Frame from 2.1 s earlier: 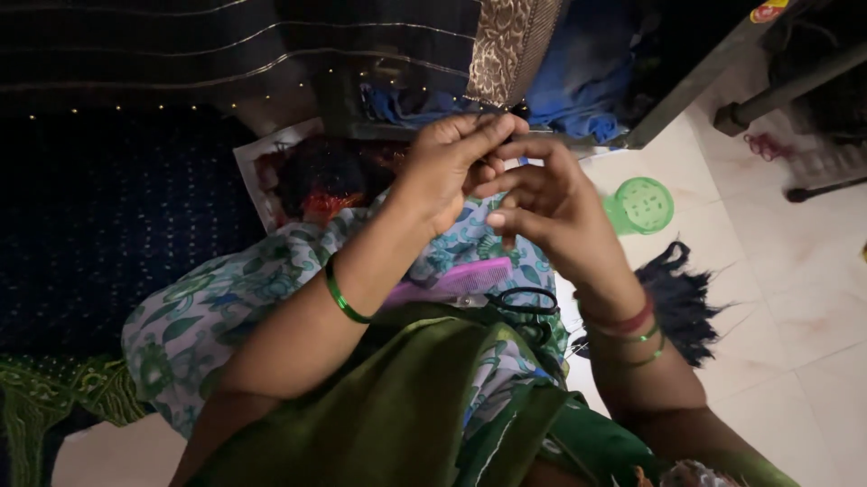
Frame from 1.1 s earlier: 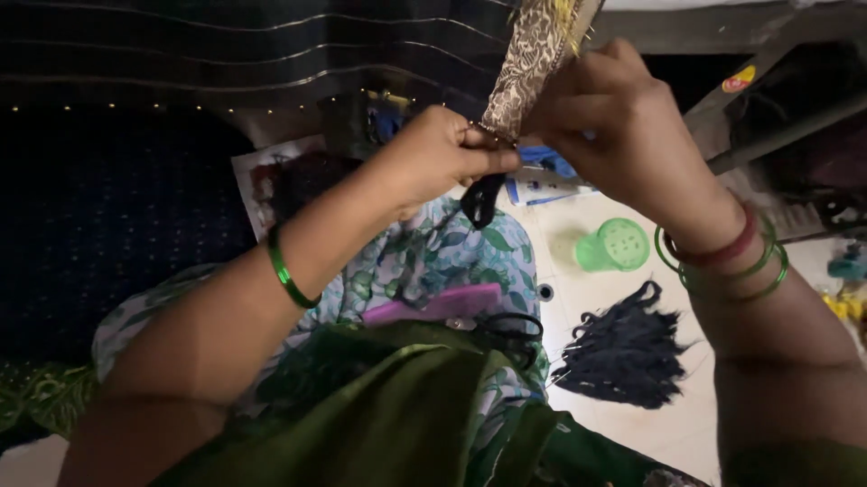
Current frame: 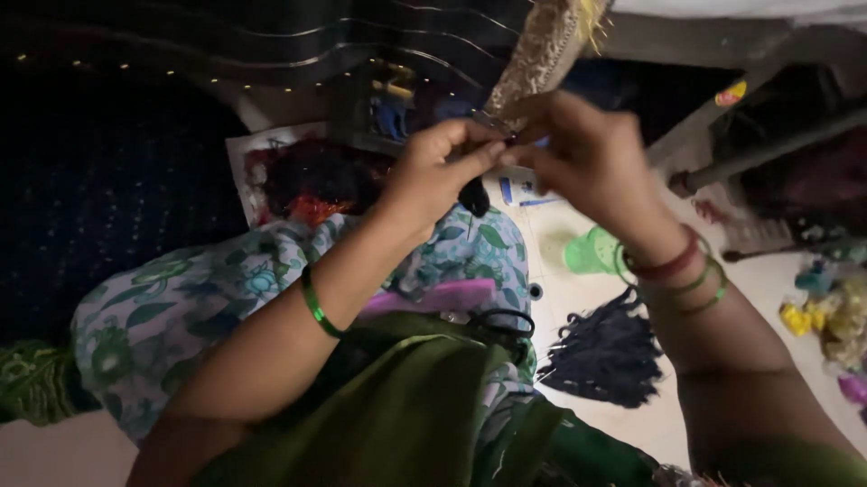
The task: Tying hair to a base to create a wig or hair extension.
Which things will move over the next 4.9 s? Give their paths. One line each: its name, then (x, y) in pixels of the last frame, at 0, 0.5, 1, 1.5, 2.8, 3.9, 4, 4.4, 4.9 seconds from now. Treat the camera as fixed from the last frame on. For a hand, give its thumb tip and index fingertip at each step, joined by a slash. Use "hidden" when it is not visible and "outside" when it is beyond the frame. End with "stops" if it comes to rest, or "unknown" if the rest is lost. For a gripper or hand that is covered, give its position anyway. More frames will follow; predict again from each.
black saree with gold border: (325, 30) (333, 40) (330, 40) (344, 35) (355, 36) (358, 43) (365, 45) (354, 38) (352, 40)
small bundle of black strands: (474, 196) (456, 166) (476, 163) (460, 158) (500, 170) hidden hidden (508, 183) (479, 165)
left hand: (499, 152)/(502, 144) (491, 163)/(491, 148) (493, 162)/(495, 142) (497, 159)/(498, 149) (506, 152)/(487, 138) (512, 171)/(514, 160) (504, 170)/(512, 161) (501, 164)/(500, 160) (502, 171)/(499, 168)
right hand: (518, 156)/(518, 122) (537, 177)/(517, 168) (507, 121)/(510, 116) (549, 187)/(531, 178) (530, 156)/(521, 154) (530, 176)/(530, 168) (541, 175)/(539, 165) (523, 164)/(525, 140) (523, 173)/(522, 159)

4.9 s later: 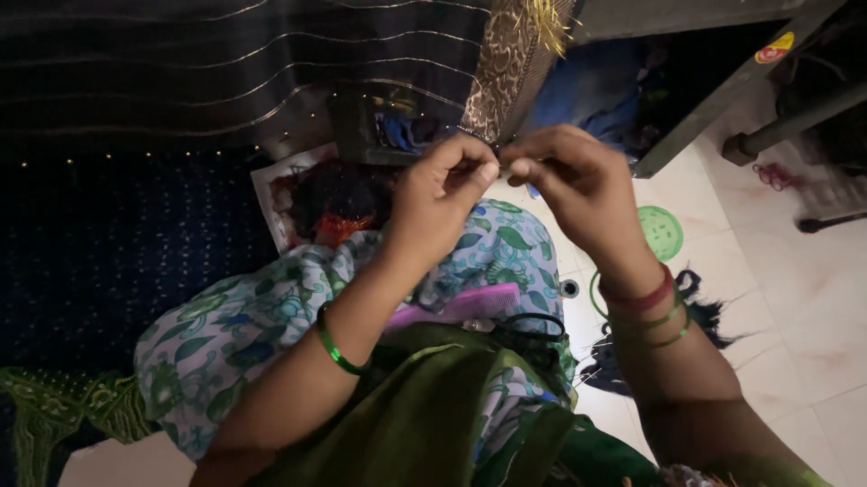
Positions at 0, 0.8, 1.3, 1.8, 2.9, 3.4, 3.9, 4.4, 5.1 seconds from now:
black saree with gold border: (318, 61) (342, 56) (349, 56) (333, 50) (331, 54) (350, 52) (352, 44) (317, 43) (311, 51)
black-handled scissors: (492, 327) (492, 327) (492, 327) (492, 327) (492, 327) (492, 327) (492, 327) (492, 327) (511, 331)
small bundle of black strands: (467, 168) (502, 170) (493, 170) (485, 175) (485, 210) (506, 200) (503, 179) (492, 160) (485, 140)
short gold thread: hidden (510, 190) (502, 170) (495, 151) hidden hidden (516, 167) (497, 180) (485, 147)
left hand: (494, 171)/(492, 168) (501, 192)/(490, 174) (481, 180)/(482, 171) (477, 141)/(467, 146) (481, 167)/(469, 163) (500, 172)/(492, 164) (497, 170)/(484, 166) (480, 179)/(477, 174) (498, 118)/(488, 121)
right hand: (514, 172)/(510, 158) (517, 176)/(514, 174) (516, 179)/(516, 172) (526, 169)/(508, 165) (504, 174)/(488, 153) (515, 175)/(521, 162) (539, 171)/(546, 162) (513, 182)/(520, 183) (561, 375)/(542, 338)

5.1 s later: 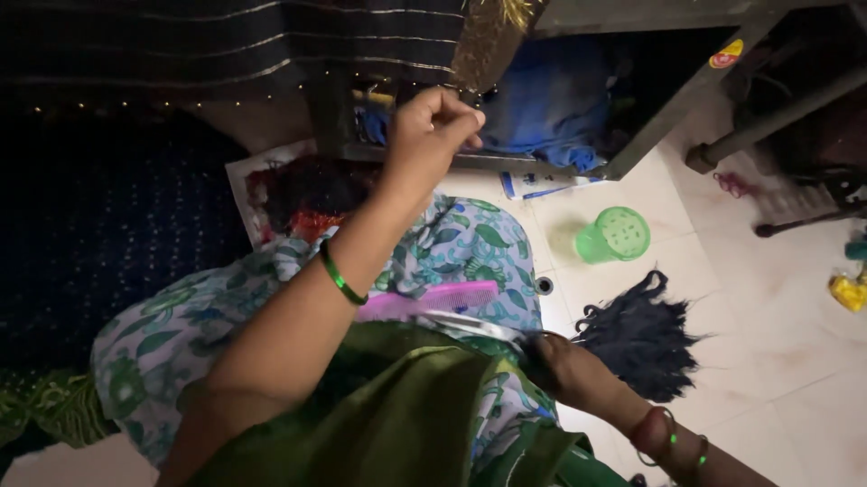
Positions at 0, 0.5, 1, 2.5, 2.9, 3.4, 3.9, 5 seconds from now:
black saree with gold border: (298, 41) (291, 44) (296, 42) (311, 59) (311, 59) (311, 59) (311, 59) (346, 53)
black-handled scissors: (494, 330) (554, 233) (554, 221) (518, 296) (502, 299) (482, 304) (461, 309) (461, 309)
small bundle of black strands: (468, 138) (463, 125) (460, 134) (409, 192) (412, 197) (392, 226) (541, 214) (522, 150)
short gold thread: (468, 145) (460, 124) hidden hidden hidden hidden hidden hidden
left hand: (481, 118)/(470, 120) (449, 129)/(441, 129) (455, 105)/(448, 92) (414, 171)/(428, 176) (387, 164)/(405, 161) (398, 238)/(398, 208) (450, 191)/(447, 169) (487, 186)/(486, 178)
right hand: (543, 373)/(525, 337) (576, 304)/(587, 297) (575, 283)/(593, 277) (563, 317)/(537, 304) (443, 256)/(429, 233) (398, 228)/(401, 217) (550, 197)/(559, 198) (529, 181)/(516, 162)

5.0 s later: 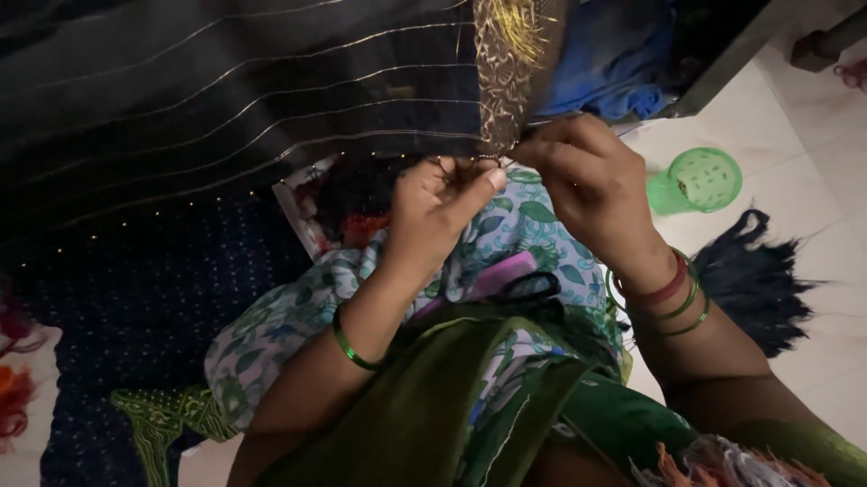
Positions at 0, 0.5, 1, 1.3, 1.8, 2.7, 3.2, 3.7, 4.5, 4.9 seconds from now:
black saree with gold border: (318, 81) (318, 88) (316, 93) (315, 95) (313, 95) (312, 98) (312, 100) (310, 98) (272, 90) (281, 97)
small bundle of black strands: (528, 135) (524, 150) (519, 165) (516, 174) hidden hidden hidden hidden (538, 181) (510, 205)
left hand: (497, 178)/(497, 169) (499, 184)/(498, 179) (498, 187)/(500, 182) (498, 188)/(498, 182) (498, 190)/(499, 184) (498, 192)/(499, 186) (499, 192)/(499, 186) (497, 195)/(496, 183) (530, 162)/(550, 168) (514, 145)/(534, 154)
right hand: (543, 166)/(521, 151) (536, 157)/(522, 146) (534, 158)/(519, 147) (530, 158)/(519, 148) (533, 162)/(522, 153) (533, 163)/(522, 154) (532, 162)/(521, 157) (511, 193)/(497, 178) (559, 159)/(569, 159) (569, 130)/(583, 132)

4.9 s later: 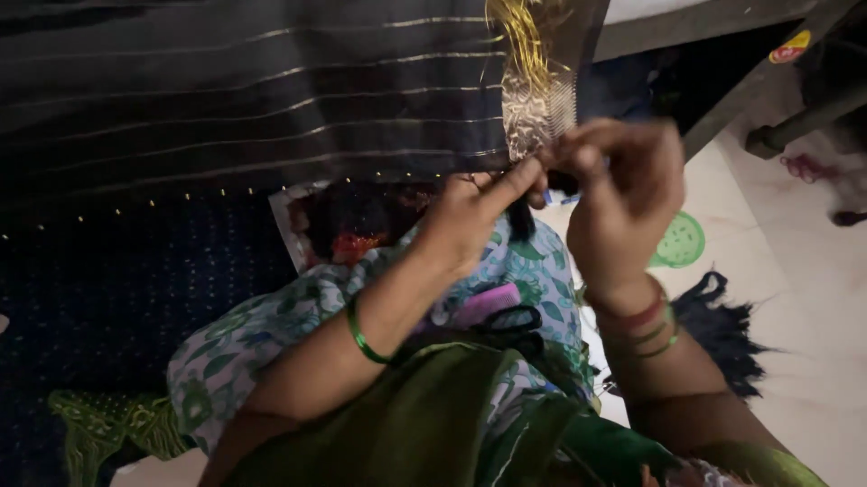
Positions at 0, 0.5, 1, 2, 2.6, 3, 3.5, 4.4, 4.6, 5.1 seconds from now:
black saree with gold border: (332, 92) (335, 99) (336, 105) (348, 98) (339, 73) (319, 78) (341, 93) (320, 69) (317, 59) (300, 34)
small bundle of black strands: (522, 216) (540, 163) (561, 147) (514, 215) (513, 186) (515, 201) (517, 220) (517, 202) (515, 200) (511, 196)
thin metal needle: (556, 156) (562, 143) (625, 106) hidden hidden hidden hidden hidden hidden hidden
left hand: (528, 164)/(544, 174) (523, 172)/(533, 178) (522, 172)/(533, 186) (508, 196)/(520, 192) (485, 180)/(480, 168) (497, 179)/(505, 176) (511, 192)/(507, 184) (516, 182)/(519, 186) (521, 182)/(523, 188) (521, 168)/(527, 172)
right hand: (585, 151)/(598, 153) (583, 122)/(600, 117) (652, 87)/(668, 89) (545, 270)/(543, 258) (524, 168)/(512, 186) (524, 193)/(527, 184) (537, 194)/(516, 204) outside (641, 122)/(640, 127) outside

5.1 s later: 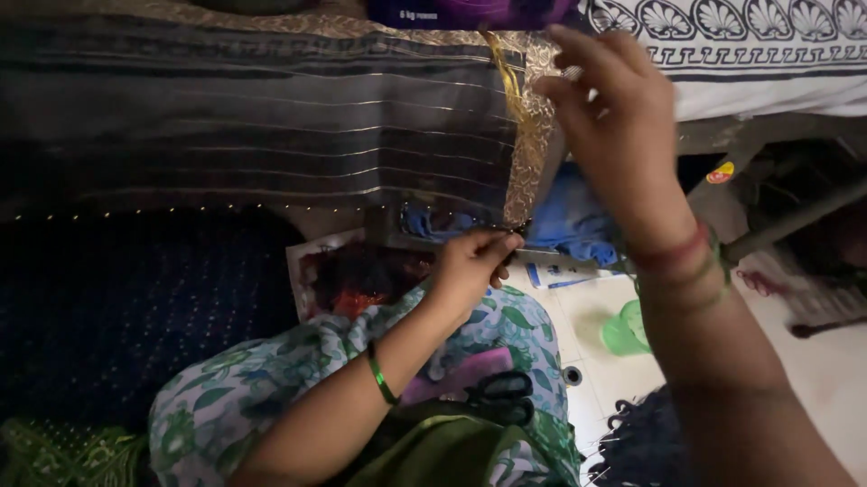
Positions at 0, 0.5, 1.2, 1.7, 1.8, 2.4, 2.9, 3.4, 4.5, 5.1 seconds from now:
black saree with gold border: (339, 115) (340, 120) (344, 143) (353, 151) (354, 157) (360, 161) (355, 154) stops
small bundle of black strands: (504, 265) (499, 248) (492, 225) (503, 232) (490, 242) (492, 256) (461, 225) (486, 241) hidden hidden
left hand: (515, 241)/(519, 245) (515, 234)/(523, 236) (486, 204)/(498, 209) (495, 215)/(507, 220) (496, 216)/(504, 219) (507, 236)/(506, 230) (476, 220)/(474, 207) (488, 227)/(493, 225) (492, 229)/(496, 224) (478, 229)/(476, 221)
right hand: (567, 72)/(567, 25) (545, 282)/(542, 279) (597, 239)/(592, 219) (526, 276)/(528, 241) (552, 261)/(556, 227) (521, 226)/(514, 215) (479, 192)/(475, 191) (510, 231)/(506, 218) (512, 237)/(517, 217) (482, 198)/(480, 197)

